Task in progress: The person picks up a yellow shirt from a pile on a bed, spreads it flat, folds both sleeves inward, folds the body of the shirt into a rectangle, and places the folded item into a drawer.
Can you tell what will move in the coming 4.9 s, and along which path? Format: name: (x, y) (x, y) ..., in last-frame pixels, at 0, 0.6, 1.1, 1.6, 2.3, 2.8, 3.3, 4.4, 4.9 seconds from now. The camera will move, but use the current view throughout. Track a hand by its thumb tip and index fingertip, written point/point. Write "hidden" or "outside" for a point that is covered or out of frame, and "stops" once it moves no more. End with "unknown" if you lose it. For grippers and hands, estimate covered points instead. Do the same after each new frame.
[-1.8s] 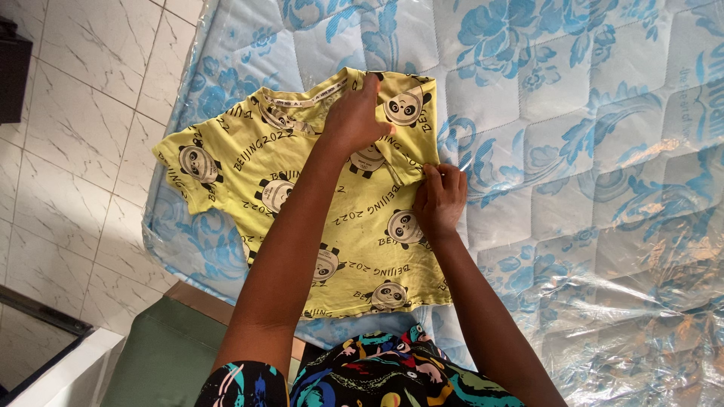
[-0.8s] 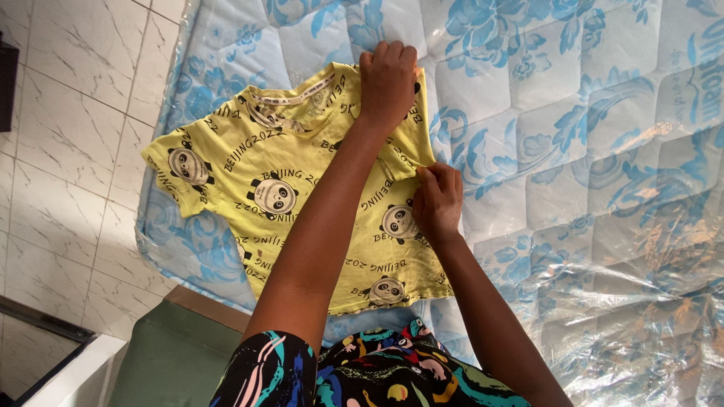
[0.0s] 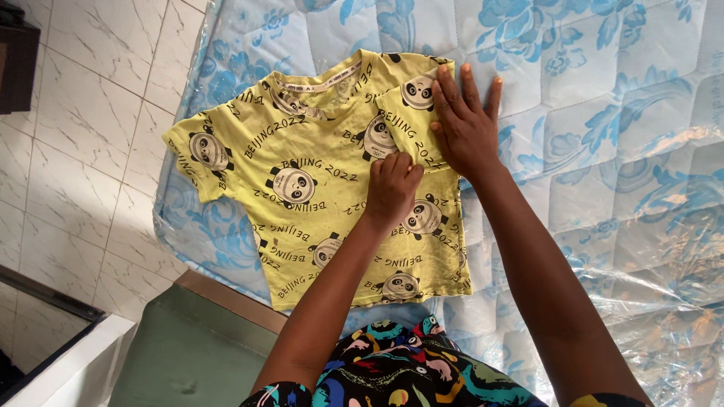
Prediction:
left hand: (411, 175)/(417, 168) (432, 176)/(418, 121) (439, 147)/(455, 117) (454, 155)/(459, 99) (389, 353)/(377, 321) outside/(324, 383) outside/(218, 402) (184, 338)/(182, 315) (199, 217)/(197, 214)
right hand: (434, 120)/(435, 82) (423, 124)/(435, 79) (451, 172)/(446, 151) (460, 232)/(464, 205) (433, 368)/(437, 354) outside outside (222, 339)/(219, 327) (242, 225)/(230, 200)

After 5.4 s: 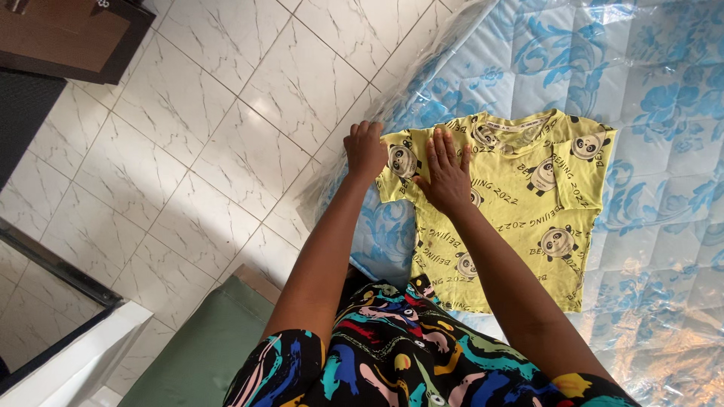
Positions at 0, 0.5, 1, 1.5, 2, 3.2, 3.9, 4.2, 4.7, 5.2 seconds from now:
left hand: (381, 143)/(381, 127) (371, 147)/(369, 145) (380, 145)/(377, 144) (388, 146)/(386, 145) (446, 173)/(449, 168) (430, 133)/(432, 134) (426, 130)/(426, 130) (430, 124)/(433, 117) (429, 207)/(432, 196) (415, 202)/(415, 194)
right hand: (414, 177)/(431, 138) (439, 148)/(463, 115) (435, 154)/(458, 118) (415, 187)/(427, 160) (463, 168)/(465, 168) (447, 195)/(450, 192) (455, 198)/(457, 194) (461, 196)/(474, 186) (428, 135)/(437, 134) (433, 134)/(433, 127)

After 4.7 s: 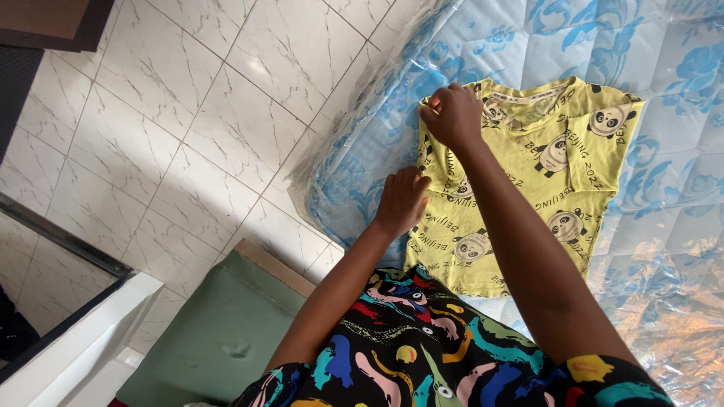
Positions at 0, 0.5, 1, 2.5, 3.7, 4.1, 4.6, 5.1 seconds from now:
yellow panda-print T-shirt: (516, 187) (510, 187) (511, 188) (509, 183) (513, 189) (508, 189) (508, 198) (508, 197)
left hand: (423, 194)/(426, 183) (408, 188)/(408, 180) (411, 192)/(407, 188) (423, 106)/(412, 99) (414, 151)/(413, 132) (412, 123)/(404, 120) (414, 113)/(402, 116) (416, 119)/(407, 116)
right hand: (423, 112)/(434, 110) (429, 111)/(430, 102) (438, 96)/(428, 99) (468, 170)/(486, 154) (449, 185)/(476, 157) (450, 187)/(477, 159) (423, 258)/(427, 261) (406, 276)/(412, 273)

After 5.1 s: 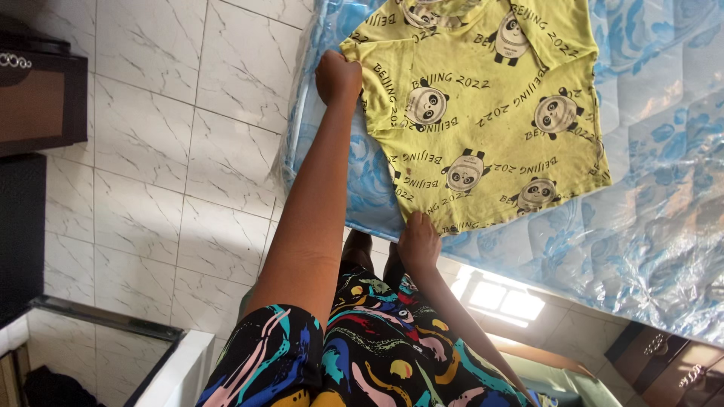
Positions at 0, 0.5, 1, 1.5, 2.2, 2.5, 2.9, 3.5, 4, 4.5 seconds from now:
yellow panda-print T-shirt: (483, 106) (470, 117) (438, 129) (426, 133) (438, 140) (448, 136) (463, 128) (463, 118) (468, 109) (471, 110)
left hand: (356, 63)/(347, 64) (334, 73)/(332, 72) (298, 127)/(295, 125) (276, 135)/(274, 136) (293, 103)/(291, 108) (316, 79)/(312, 87) (357, 38)/(350, 46) (401, 7)/(392, 13) outside outside
right hand: (409, 228)/(412, 222) (407, 234)/(415, 228) (411, 261)/(415, 258) (423, 265)/(426, 260) (463, 264)/(466, 255) (478, 255)/(483, 243) (501, 247)/(504, 233) (522, 220)/(525, 213) (550, 199)/(552, 195) (563, 179)/(566, 175)

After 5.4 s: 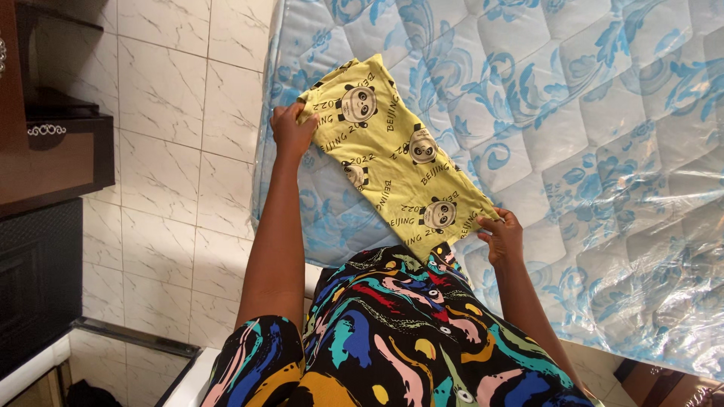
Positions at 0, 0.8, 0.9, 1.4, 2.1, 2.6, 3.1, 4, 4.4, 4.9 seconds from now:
left hand: (316, 118)/(303, 110) (329, 93)/(328, 86) (345, 80)/(349, 72) (367, 68)/(361, 67) (354, 86)/(355, 84) (342, 100)/(344, 91) (370, 64)/(357, 57) (346, 92)/(354, 80) (352, 124)/(348, 107) (405, 240)/(401, 229)
right hand: (479, 220)/(489, 210) (469, 225)/(482, 217) (469, 225)/(482, 217) (434, 165)/(441, 156) (404, 137)/(405, 125) (395, 147)/(394, 145) (399, 127)/(402, 126) (475, 209)/(477, 201) (489, 205)/(499, 191) (488, 237)/(505, 220)

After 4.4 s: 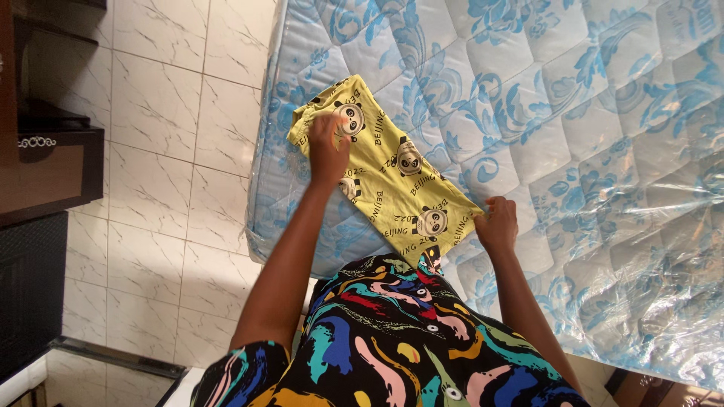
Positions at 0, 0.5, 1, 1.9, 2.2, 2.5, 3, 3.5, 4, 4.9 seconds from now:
yellow panda-print T-shirt: (382, 171) (389, 175) (389, 175) (389, 175) (389, 175) (389, 175) (389, 175) (388, 172) (389, 175) (407, 214)
left hand: (347, 138)/(343, 122) (400, 250)/(396, 240) (377, 296)/(373, 286) (380, 331)/(385, 327) (416, 319)/(420, 316) (425, 317)/(427, 313) (421, 272)/(405, 263) (419, 254)/(412, 251) (418, 257)/(421, 261) (432, 293)/(429, 296)
right hand: (479, 216)/(489, 203) (479, 247)/(495, 230) (474, 286)/(485, 275) (476, 322)/(481, 309) (508, 305)/(511, 291) (506, 285)/(509, 272) (478, 222)/(489, 199) (467, 204)/(475, 189) (463, 209)/(465, 203) (491, 252)/(496, 232)

